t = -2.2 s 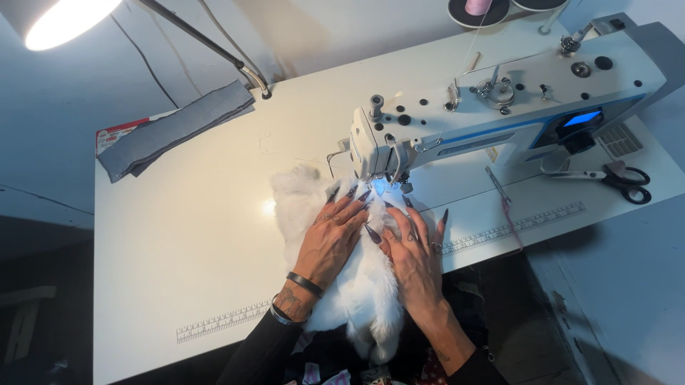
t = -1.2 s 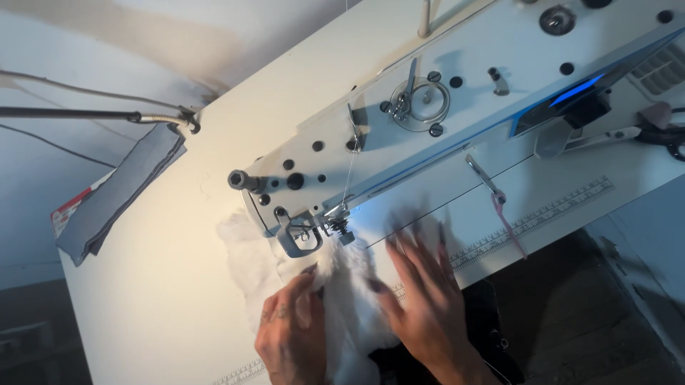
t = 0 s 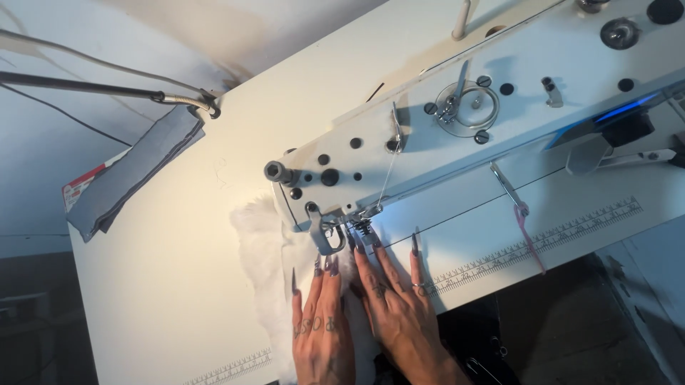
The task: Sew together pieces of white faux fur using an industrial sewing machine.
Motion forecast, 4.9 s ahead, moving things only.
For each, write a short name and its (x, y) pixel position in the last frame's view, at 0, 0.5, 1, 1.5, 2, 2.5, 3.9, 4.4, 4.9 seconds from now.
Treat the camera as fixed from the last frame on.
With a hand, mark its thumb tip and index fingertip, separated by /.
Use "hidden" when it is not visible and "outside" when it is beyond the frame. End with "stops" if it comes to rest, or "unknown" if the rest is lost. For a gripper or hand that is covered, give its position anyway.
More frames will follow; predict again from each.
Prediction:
white faux fur piece: (310, 289) (305, 286) (298, 286) (301, 284) (302, 281) (302, 282) (300, 293) (303, 320) (305, 326)
left hand: (344, 309)/(335, 276) (355, 307)/(351, 269) (357, 318)/(348, 286) (345, 307)/(325, 288) (349, 312)/(338, 310) (357, 314)/(354, 301) (363, 322)/(356, 292) (366, 340)/(356, 307) (370, 340)/(353, 306)
right hand: (368, 294)/(362, 250) (378, 300)/(369, 269) (347, 288)/(343, 241) (355, 284)/(352, 242) (355, 286)/(353, 257) (363, 291)/(354, 271) (377, 311)/(370, 292) (379, 332)/(370, 310) (379, 328)/(376, 314)

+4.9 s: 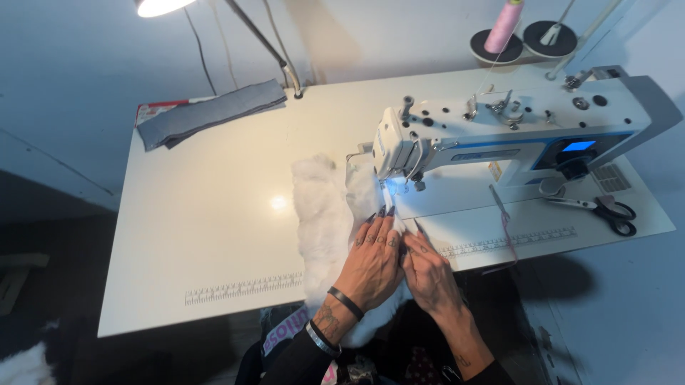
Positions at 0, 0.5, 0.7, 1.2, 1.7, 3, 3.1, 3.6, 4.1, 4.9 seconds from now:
white faux fur piece: (347, 244) (351, 242) (350, 243) (356, 231) (362, 217) (370, 208) (371, 210) (366, 216) (358, 210) (353, 215)
left hand: (403, 258)/(393, 233) (399, 253)/(391, 223) (397, 251)/(390, 223) (375, 240)/(374, 206) (390, 254)/(374, 218) (384, 241)/(388, 216) (382, 221)/(389, 198) (377, 236)/(387, 201) (377, 236)/(387, 200) (387, 231)/(396, 200)
right hand: (407, 257)/(403, 250) (404, 253)/(400, 243) (403, 251)/(398, 239) (400, 239)/(394, 228) (439, 232)/(435, 218) (402, 226)/(397, 211) (405, 226)/(398, 214) (428, 227)/(433, 199) (392, 229)/(398, 211) (396, 255)/(396, 239)

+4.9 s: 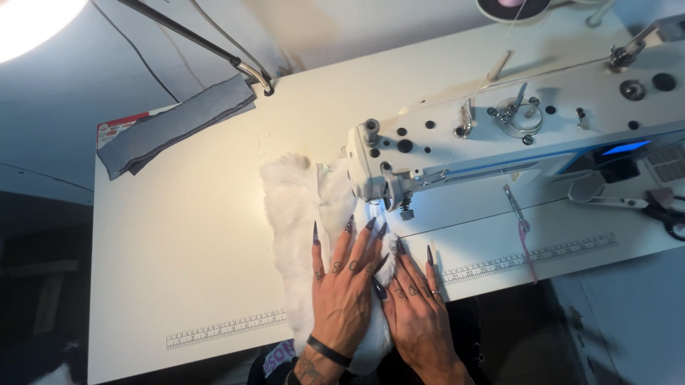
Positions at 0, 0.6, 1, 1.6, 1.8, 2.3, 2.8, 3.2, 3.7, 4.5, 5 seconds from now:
white faux fur piece: (334, 257) (329, 266) (330, 269) (331, 261) (329, 262) (337, 238) (330, 234) (331, 233) (337, 240) (328, 252) (330, 258)
left hand: (373, 277)/(381, 239) (374, 281)/(378, 248) (373, 279)/(376, 248) (370, 265)/(375, 238) (364, 271)/(370, 239) (384, 305)/(374, 265) (377, 319)/(378, 306) (384, 327)/(383, 319) (377, 264)/(385, 235) (372, 273)/(385, 243) (374, 269)/(386, 241)
right hand: (385, 299)/(386, 278) (391, 309)/(389, 284) (388, 309)/(386, 286) (383, 298)/(380, 274) (385, 296)/(383, 273) (389, 258)/(389, 217) (383, 264)/(383, 240) (387, 268)/(382, 257) (389, 274)/(388, 256) (394, 295)/(392, 274) (389, 296)/(391, 274)

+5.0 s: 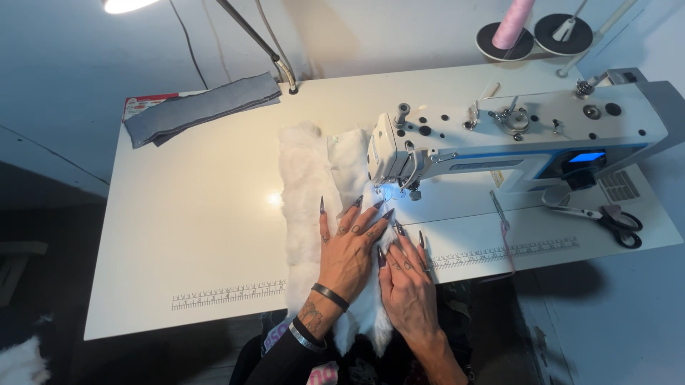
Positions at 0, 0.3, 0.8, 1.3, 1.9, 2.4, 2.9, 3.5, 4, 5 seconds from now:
white faux fur piece: (334, 230) (334, 231) (343, 221) (352, 209) (356, 205) (346, 203) (345, 203) (342, 200) (341, 209) (340, 202)
left hand: (373, 242)/(386, 220) (374, 240)/(386, 218) (365, 247)/(372, 218) (365, 287)/(354, 252) (383, 274)/(387, 273) (409, 294)/(405, 289) (391, 287)/(396, 290) (372, 286)/(382, 290) (386, 233)/(381, 198) (382, 238)/(382, 200)
right hand: (384, 269)/(387, 251) (384, 266)/(387, 250) (394, 257)/(396, 241) (403, 239)/(405, 216) (410, 222)/(405, 190) (395, 239)/(392, 202) (391, 237)/(388, 205) (392, 237)/(387, 212) (396, 240)/(386, 224) (401, 260)/(397, 239)

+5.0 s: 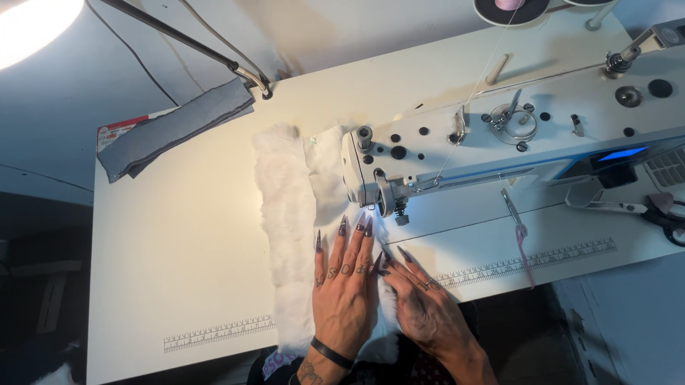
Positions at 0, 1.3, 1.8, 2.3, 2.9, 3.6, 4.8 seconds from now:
white faux fur piece: (324, 237) (317, 249) (316, 249) (319, 244) (323, 253) (313, 243) (326, 228)
left hand: (374, 276)/(369, 234) (385, 292)/(374, 253) (383, 286)/(373, 248) (380, 274)/(373, 243) (291, 298)/(287, 263) (297, 306)/(296, 266) (372, 337)/(386, 296)
right hand: (400, 294)/(391, 276) (399, 349)/(405, 323) (399, 348)/(403, 322) (396, 349)/(400, 320) (382, 329)/(401, 297) (442, 301)/(443, 271) (392, 259)/(398, 229)

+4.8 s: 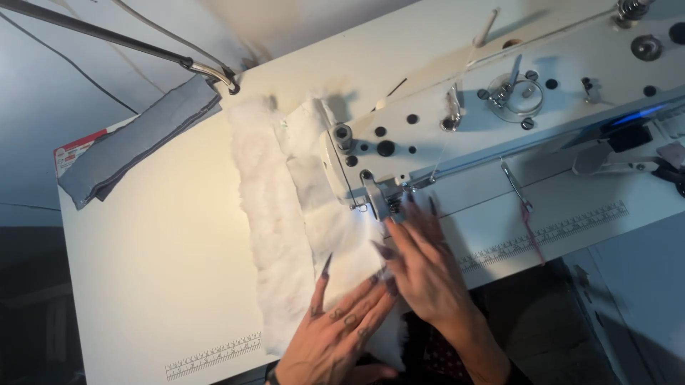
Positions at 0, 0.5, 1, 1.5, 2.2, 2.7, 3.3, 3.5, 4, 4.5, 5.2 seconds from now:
left hand: (377, 336)/(386, 292) (323, 364)/(319, 364) (304, 335)/(314, 321) (346, 272)/(352, 243) (342, 277)/(344, 246) (343, 279)/(345, 246) (351, 278)/(351, 248) (346, 276)/(351, 244) (359, 263)/(344, 261) (336, 260)/(329, 268) (366, 278)/(357, 254)
right hand: (387, 252)/(389, 219) (354, 271)/(369, 232) (354, 286)/(359, 247) (355, 301)/(371, 256) (325, 278)/(361, 225) (336, 276)/(366, 227) (350, 295)/(361, 259) (354, 304)/(365, 290) (409, 308)/(401, 297) (360, 265)/(367, 231) (371, 279)/(367, 259)

